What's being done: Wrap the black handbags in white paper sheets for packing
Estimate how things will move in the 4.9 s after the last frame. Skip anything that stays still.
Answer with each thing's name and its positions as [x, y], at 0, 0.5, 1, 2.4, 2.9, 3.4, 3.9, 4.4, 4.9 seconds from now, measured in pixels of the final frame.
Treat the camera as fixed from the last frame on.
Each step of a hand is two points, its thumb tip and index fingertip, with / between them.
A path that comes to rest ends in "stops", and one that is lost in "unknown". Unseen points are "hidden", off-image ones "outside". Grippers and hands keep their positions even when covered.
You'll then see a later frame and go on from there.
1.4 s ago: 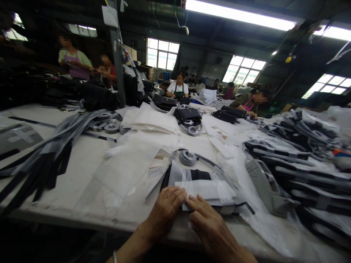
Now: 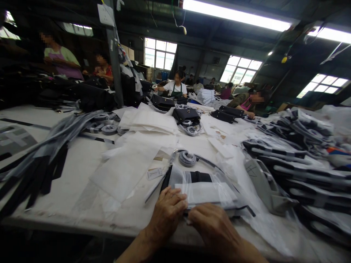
left hand: [183, 206]/[188, 207] [181, 196]/[183, 200] [195, 217]/[196, 204] [181, 214]/[194, 200] unknown
right hand: [190, 217]/[190, 225] [184, 193]/[188, 196] [185, 194]/[187, 194] [276, 179]/[278, 188] unknown

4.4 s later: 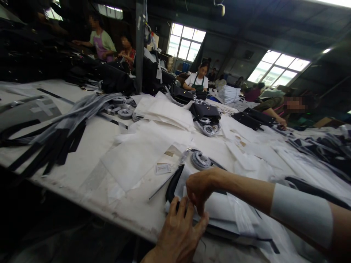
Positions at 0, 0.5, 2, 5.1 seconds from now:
left hand: [201, 232]/[208, 213] [199, 225]/[208, 212] [199, 192]/[197, 177] unknown
right hand: [202, 222]/[203, 208] [197, 210]/[197, 203] [250, 202]/[234, 188] unknown

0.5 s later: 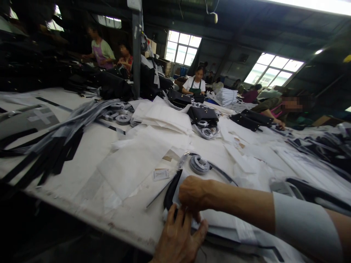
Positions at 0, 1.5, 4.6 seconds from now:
left hand: [199, 234]/[207, 220] [198, 198]/[196, 182] unknown
right hand: [197, 218]/[196, 210] [250, 207]/[234, 193] unknown

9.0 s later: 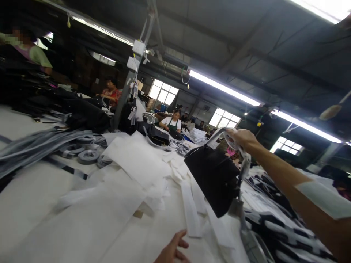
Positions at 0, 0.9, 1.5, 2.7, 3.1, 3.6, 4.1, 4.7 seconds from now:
black handbag with gold clasp: [214, 178] outside outside outside outside outside outside outside
coiled wrapped strap: hidden outside [177, 221] [189, 155] [188, 156] [188, 156] [188, 156] hidden
left hand: [191, 260]/[188, 236] [134, 235]/[149, 243] outside/[144, 243] outside/[149, 258] outside/[142, 256] [163, 229]/[160, 209] outside outside
right hand: [226, 131]/[230, 138] [197, 200]/[192, 201] outside/[157, 243] [201, 168]/[201, 167] outside/[196, 258] [179, 254]/[177, 229] outside outside

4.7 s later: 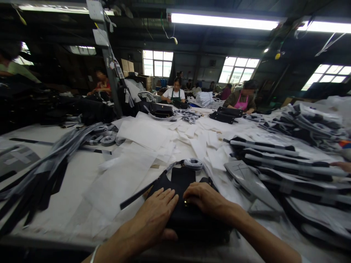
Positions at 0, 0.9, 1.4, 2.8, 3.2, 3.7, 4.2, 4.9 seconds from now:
black handbag with gold clasp: [185, 205] [183, 206] [180, 205] [180, 208] [176, 212] [180, 209] [180, 206] [179, 199]
left hand: [175, 239]/[181, 199] [174, 234]/[182, 199] [165, 228]/[172, 194] [166, 214]/[166, 190] [158, 219]/[157, 202] [168, 224]/[171, 194] [178, 219]/[176, 194] [167, 203]/[175, 194]
right hand: [189, 199]/[183, 204] [194, 197]/[190, 194] [200, 244]/[187, 196] [179, 230]/[179, 194] [176, 237]/[174, 203] [179, 244]/[171, 203] [177, 225]/[172, 201] [179, 210]/[172, 200]

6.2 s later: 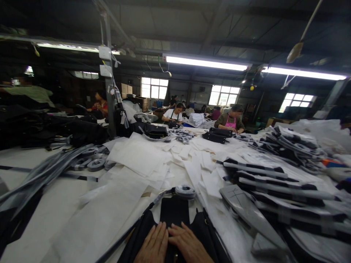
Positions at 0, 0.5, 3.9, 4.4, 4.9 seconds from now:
black handbag with gold clasp: [173, 238] [174, 240] [174, 249] outside outside
white paper sheet: [104, 216] [104, 216] [101, 203] [165, 237] [171, 241]
left hand: [161, 246]/[170, 232] [173, 262]/[170, 233] outside outside outside
right hand: [173, 254]/[165, 240] outside/[164, 240] [148, 173]/[140, 169] outside outside

